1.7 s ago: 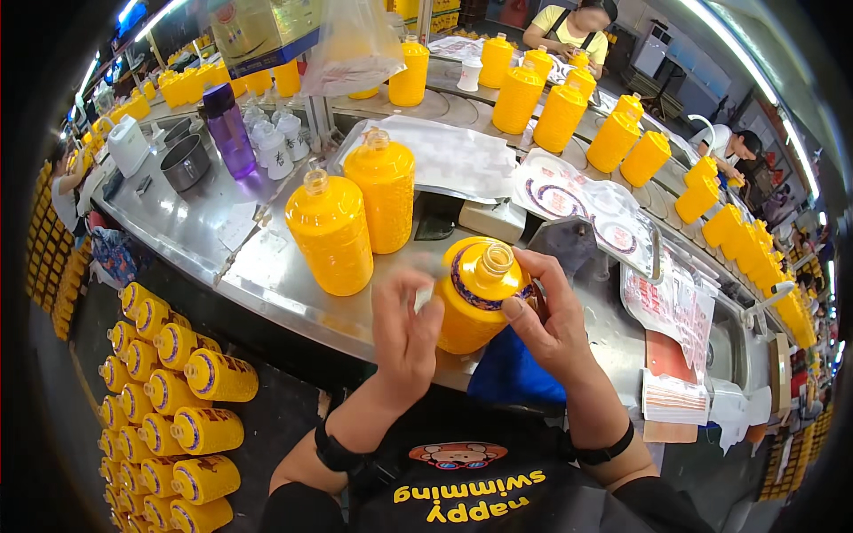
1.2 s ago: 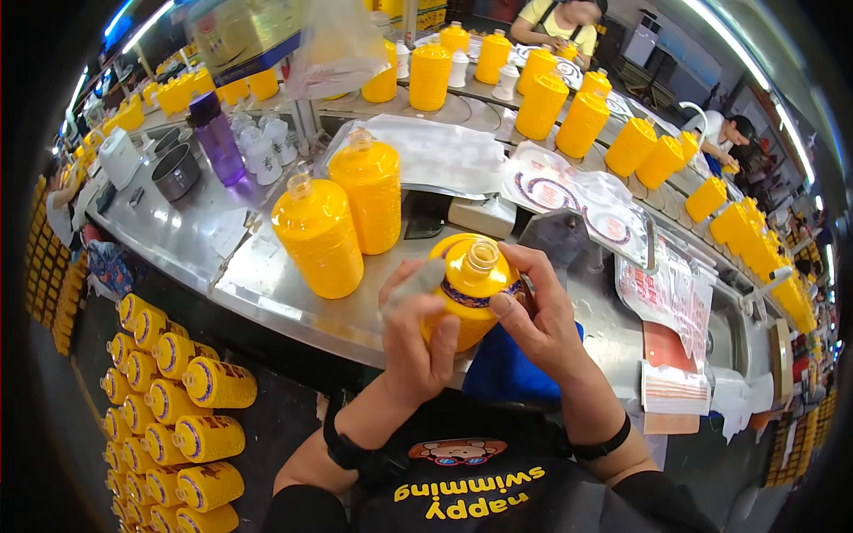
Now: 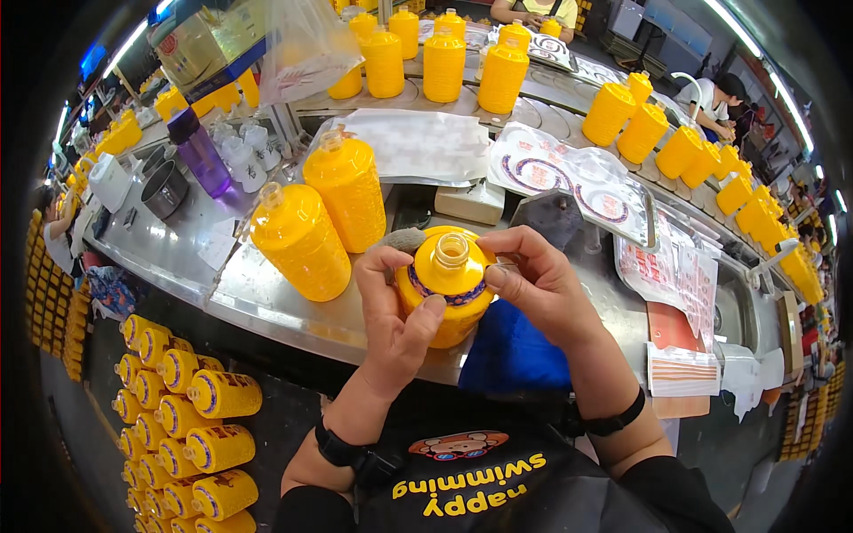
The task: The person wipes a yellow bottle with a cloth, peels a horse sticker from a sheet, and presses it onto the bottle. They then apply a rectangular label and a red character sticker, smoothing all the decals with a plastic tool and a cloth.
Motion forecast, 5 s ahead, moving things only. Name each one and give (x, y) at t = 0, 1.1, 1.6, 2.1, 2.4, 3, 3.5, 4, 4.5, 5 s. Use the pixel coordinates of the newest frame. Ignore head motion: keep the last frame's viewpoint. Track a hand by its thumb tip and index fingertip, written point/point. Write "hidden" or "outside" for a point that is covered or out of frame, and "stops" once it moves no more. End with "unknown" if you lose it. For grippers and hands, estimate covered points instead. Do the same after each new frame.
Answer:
yellow embossed bottle with purple band: (445, 289) (444, 292) (444, 304) (437, 296) (434, 291) (435, 288) (422, 273) (440, 279) (437, 276) (445, 282)
left hand: (439, 304)/(404, 257) (450, 342)/(426, 324) (433, 310)/(397, 276) (395, 300)/(384, 253) (436, 301)/(400, 252) (430, 336)/(394, 289) (452, 348)/(438, 328) (380, 231)/(397, 224) (413, 351)/(399, 311) (491, 213)/(447, 213)
right hand: (489, 274)/(480, 250) (477, 296)/(486, 261) (485, 299)/(495, 285) (471, 336)/(483, 254) (460, 330)/(480, 249) (442, 335)/(471, 229) (434, 325)/(457, 236) (425, 324)/(467, 232) (428, 310)/(467, 232) (423, 314)/(467, 236)

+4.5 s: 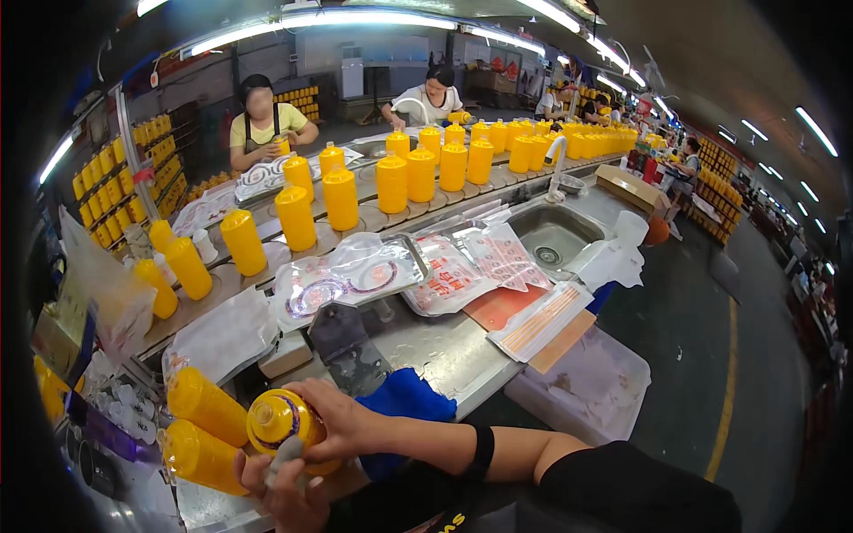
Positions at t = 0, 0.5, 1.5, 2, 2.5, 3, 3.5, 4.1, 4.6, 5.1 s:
yellow embossed bottle with purple band: (288, 429) (294, 430) (320, 439) (294, 431) (292, 432) (293, 424) (369, 376) stops
left hand: (304, 484)/(280, 466) (265, 375)/(255, 389) (311, 393)/(297, 387) (242, 429)/(243, 425) (292, 472)/(287, 467) (297, 442)/(253, 401) (336, 349)/(346, 352) (402, 421)/(328, 377) (260, 393)/(242, 380) (254, 402)/(235, 392)
right hand: (303, 454)/(282, 388) (300, 458)/(284, 391) (315, 454)/(282, 397) (312, 454)/(283, 389) (312, 458)/(283, 391) (325, 442)/(294, 381) (375, 341)/(364, 349) (393, 358)/(376, 343) (397, 351)/(375, 347) (398, 359)/(378, 352)

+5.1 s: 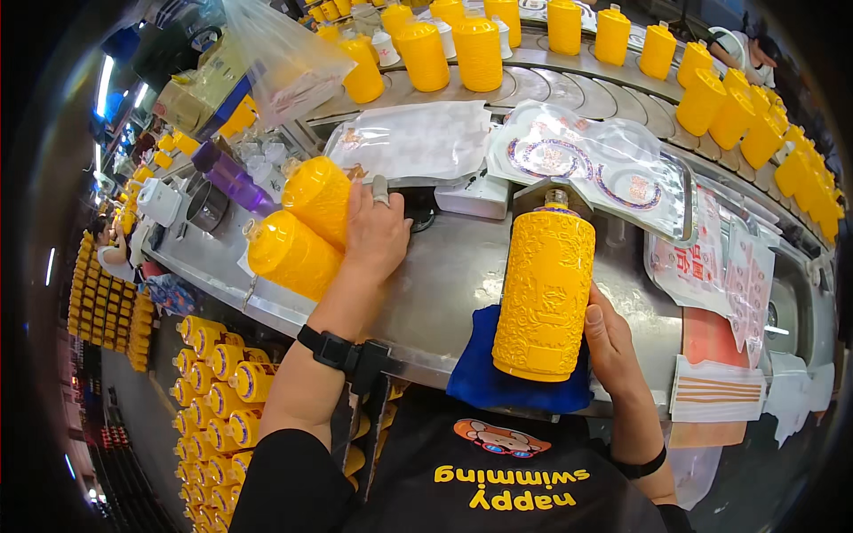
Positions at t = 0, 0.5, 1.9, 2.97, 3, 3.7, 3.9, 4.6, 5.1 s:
yellow embossed bottle with purple band: (545, 292) (549, 291) hidden (549, 296) (548, 295) (527, 290) (527, 290) (530, 298) (539, 297)
plain yellow bottle: (293, 255) (304, 258) (242, 256) stops
plain yellow bottle: (320, 197) (320, 197) (329, 206) (279, 218) stops
brown horse sticker: (355, 171) (355, 171) (355, 171) (370, 180) (369, 180) (555, 262) (611, 271) (720, 233) (603, 245)
left hand: (409, 221)/(395, 201) (282, 226)/(259, 202) (291, 165)/(289, 164) (363, 188)/(362, 177) (363, 186)/(363, 176) (479, 263)/(563, 279) (527, 304)/(544, 251) (527, 270)/(506, 218) (511, 230)/(525, 212)

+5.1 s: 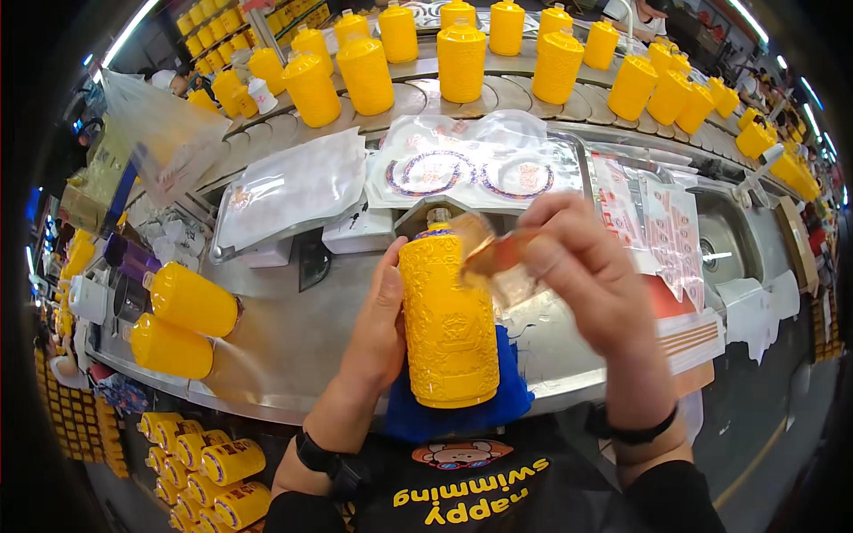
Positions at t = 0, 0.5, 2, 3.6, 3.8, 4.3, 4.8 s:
brown horse sticker: (494, 256) (453, 297) stops
right hand: (530, 261)/(524, 260) (475, 306)/(490, 306) (478, 300)/(491, 292) (471, 304)/(492, 287) (471, 302)/(491, 284) (471, 303)/(489, 282) (438, 262)/(434, 243)

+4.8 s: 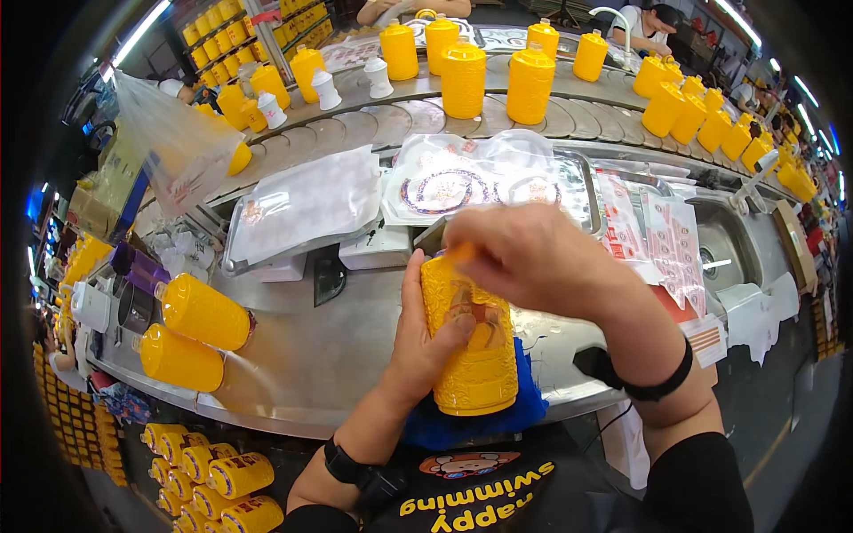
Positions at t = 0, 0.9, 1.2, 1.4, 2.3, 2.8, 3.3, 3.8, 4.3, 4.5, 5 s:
brown horse sticker: (473, 313) (474, 312) (476, 314) (470, 313) (466, 314) (489, 326) (478, 319) (486, 318) (479, 311) stops
yellow plastic scraper card: (461, 252) (530, 326) (531, 319) (499, 315) (483, 318) (530, 335) (533, 329) (587, 317) hidden hidden hidden
left hand: (466, 313)/(425, 257) (460, 319)/(422, 253) (459, 319)/(428, 254) (457, 318)/(421, 252) (435, 298)/(431, 255) (480, 356)/(495, 283) (490, 402)/(508, 343) (459, 369)/(465, 312) (459, 387)/(464, 338) (461, 389)/(467, 347) (461, 391)/(469, 351)
right hand: (465, 277)/(462, 260) (531, 307)/(528, 296) (536, 303)/(531, 288) (515, 297)/(516, 282) (491, 352)/(481, 342) (539, 316)/(533, 312) (536, 303)/(535, 295) (591, 300)/(583, 286) (569, 183)/(547, 185) (566, 173)/(571, 168) (562, 166)/(561, 150)

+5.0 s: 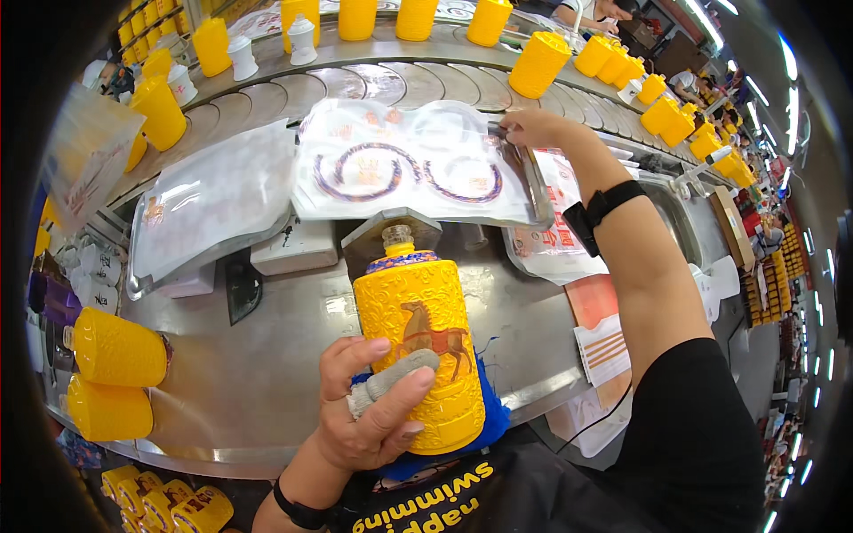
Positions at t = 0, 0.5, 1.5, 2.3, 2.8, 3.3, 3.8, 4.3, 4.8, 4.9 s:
yellow embossed bottle with purple band: (420, 353) (419, 354) (422, 354) (437, 379) (437, 379) (428, 361) stops
brown horse sticker: (436, 340) (433, 341) (436, 340) (453, 373) (453, 373) (441, 350) stops
red character sticker: hidden hidden hidden (462, 363) (458, 390) (442, 389) stops
left hand: (422, 424)/(426, 381) (416, 415)/(422, 374) (415, 414)/(416, 371) (443, 384)/(438, 369) (396, 391)/(392, 376) (431, 385)/(368, 321) (430, 388)/(370, 318) (428, 394)/(371, 321) stops
right hand: (505, 144)/(503, 127) (530, 158)/(508, 140) (513, 134)/(514, 130) (492, 366)/(494, 344) (478, 392)/(485, 385) (458, 386)/(468, 377) (453, 387)/(467, 370) (455, 386)/(468, 371) (456, 385)/(466, 366) (473, 367)/(481, 344)

